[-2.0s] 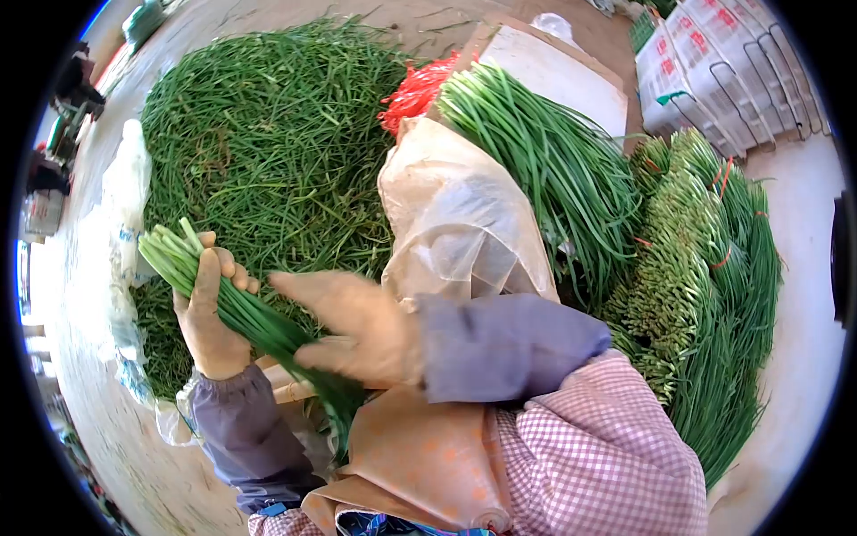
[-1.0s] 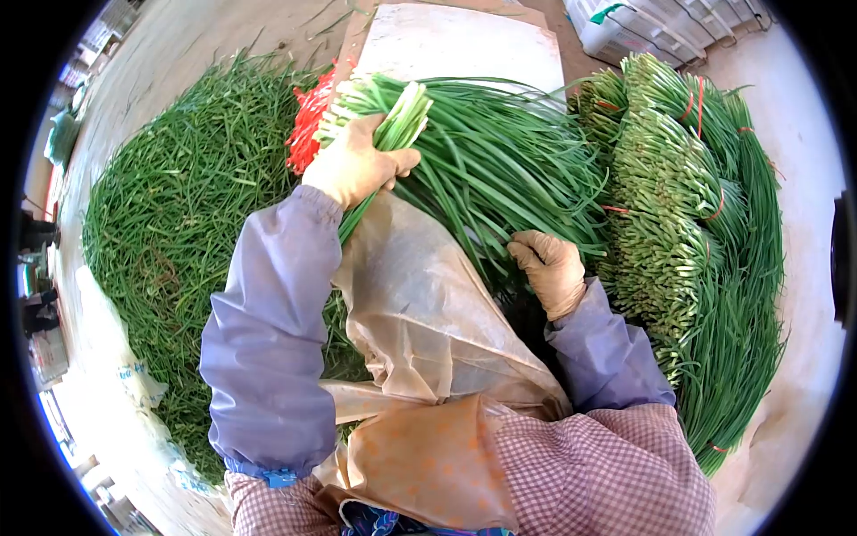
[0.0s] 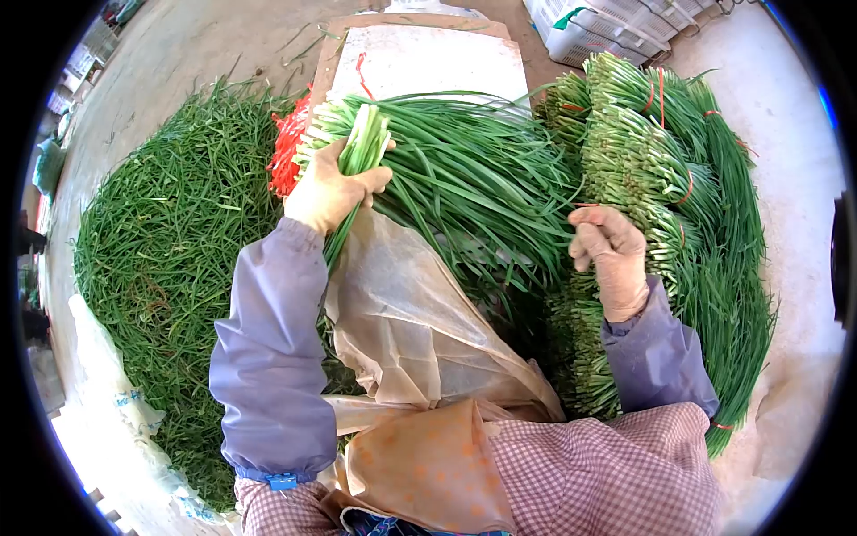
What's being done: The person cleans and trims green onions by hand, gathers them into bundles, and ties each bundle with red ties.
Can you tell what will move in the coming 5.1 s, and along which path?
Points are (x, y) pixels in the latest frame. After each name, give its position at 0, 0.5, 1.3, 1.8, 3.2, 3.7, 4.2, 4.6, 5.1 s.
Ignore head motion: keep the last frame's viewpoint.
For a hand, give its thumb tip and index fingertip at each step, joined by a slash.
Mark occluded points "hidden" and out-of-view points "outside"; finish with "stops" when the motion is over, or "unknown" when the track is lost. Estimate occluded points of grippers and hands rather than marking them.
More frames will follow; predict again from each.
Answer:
small handful of green onions: (354, 163) (369, 156) (261, 140) (225, 166) hidden hidden hidden hidden hidden
left hand: (388, 174)/(382, 154) (401, 153)/(389, 115) (298, 121)/(275, 107) (40, 218)/(51, 176) (324, 211)/(320, 187) (350, 172)/(344, 146) (367, 142)/(357, 140) (311, 164)/(308, 169) (373, 120)/(347, 123)
right hand: (580, 228)/(573, 219) (502, 192)/(507, 180) (354, 294)/(341, 220) (327, 240)/(270, 133) (397, 191)/(388, 114) (399, 203)/(395, 128) (397, 200)/(392, 130) (401, 203)/(379, 144) (403, 191)/(378, 151)

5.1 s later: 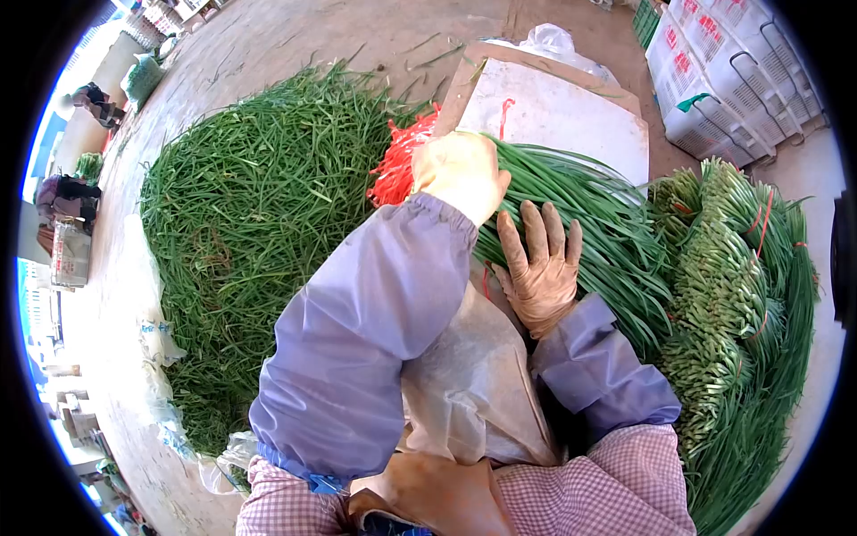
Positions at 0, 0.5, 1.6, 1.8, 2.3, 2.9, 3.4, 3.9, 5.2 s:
large bundle of green onions: (556, 208) (556, 208) (556, 208) (556, 208) (554, 202) (517, 259) (500, 256) (499, 261) (507, 283)
red tie: (486, 279) (486, 279) (486, 279) (486, 270) (481, 217) (476, 304) (503, 290) (476, 307) (495, 213)
left hand: (504, 179)/(475, 171) (495, 180)/(490, 183) (473, 223)/(527, 186) (476, 225)/(523, 188) (490, 252)/(497, 228) (475, 287)/(496, 265) (478, 296)/(495, 270) (465, 302)/(476, 278) (495, 226)/(483, 239)
right hand: (510, 259)/(502, 217) (517, 258)/(508, 217) (485, 309)/(488, 299) (480, 303)/(486, 294) (495, 242)/(498, 240) (493, 175)/(490, 181) (510, 155)/(520, 154) (525, 167)/(525, 159) (494, 222)/(488, 213)

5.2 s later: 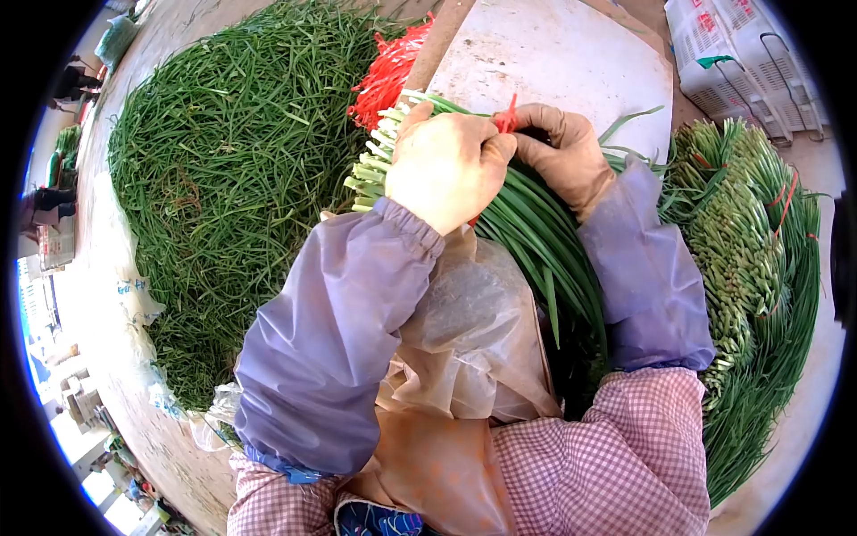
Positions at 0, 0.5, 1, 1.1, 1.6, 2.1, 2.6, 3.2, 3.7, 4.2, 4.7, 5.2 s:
large bundle of green onions: (516, 214) (520, 207) (543, 127) (543, 117) (558, 118) outside (605, 44) (527, 132) (524, 139) (530, 150) stops
red tie: (506, 123) (509, 128) (486, 145) (494, 160) (516, 170) hidden hidden (496, 177) (461, 211) (478, 233) stops
left hand: (504, 141)/(487, 157) (519, 159)/(491, 115) (491, 168)/(475, 102) (487, 152)/(468, 90) (520, 146)/(491, 66) (580, 217)/outside (470, 181)/(454, 24) (456, 174)/(470, 91) (441, 151)/(458, 80) (440, 193)/(467, 98) (434, 196)/(461, 99) (441, 190)/(464, 99)
right hand: (501, 138)/(493, 127) (520, 104)/(519, 105) (534, 181)/(526, 228) (541, 240)/(529, 268) (505, 191)/(500, 196) (523, 138)/(521, 124) (482, 137)/(477, 131) (470, 241)/(474, 231) (470, 253)/(469, 273) (720, 255)/(709, 247) (686, 216)/(679, 221) (631, 272)/(639, 235)

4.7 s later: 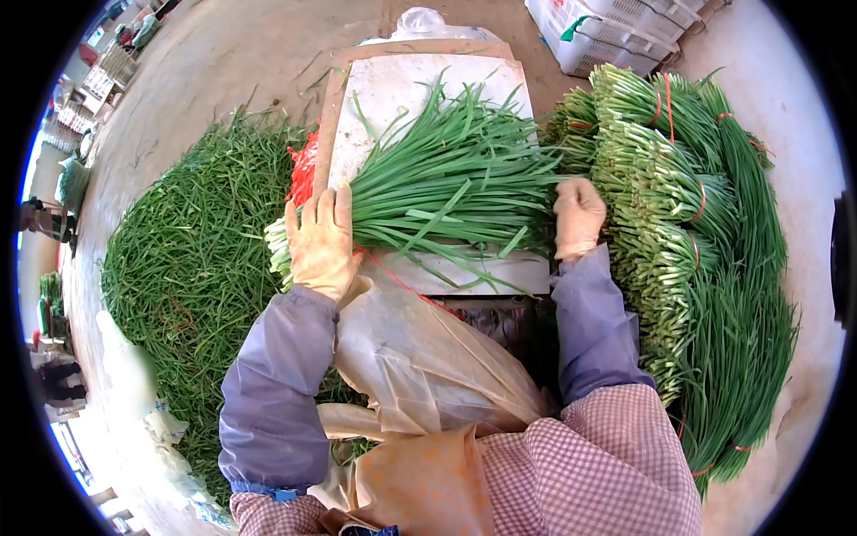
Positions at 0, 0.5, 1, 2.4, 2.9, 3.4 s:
left hand: (354, 259)/(340, 186) (356, 253)/(341, 185) (354, 253)/(340, 184) (361, 254)/(364, 191) (376, 250)/(390, 201) (380, 250)/(393, 203)
right hand: (562, 180)/(558, 187) (522, 248)/(514, 217) (575, 214)/(564, 220) (450, 225)/(435, 205) (478, 182)/(477, 169) (481, 154)/(486, 149)

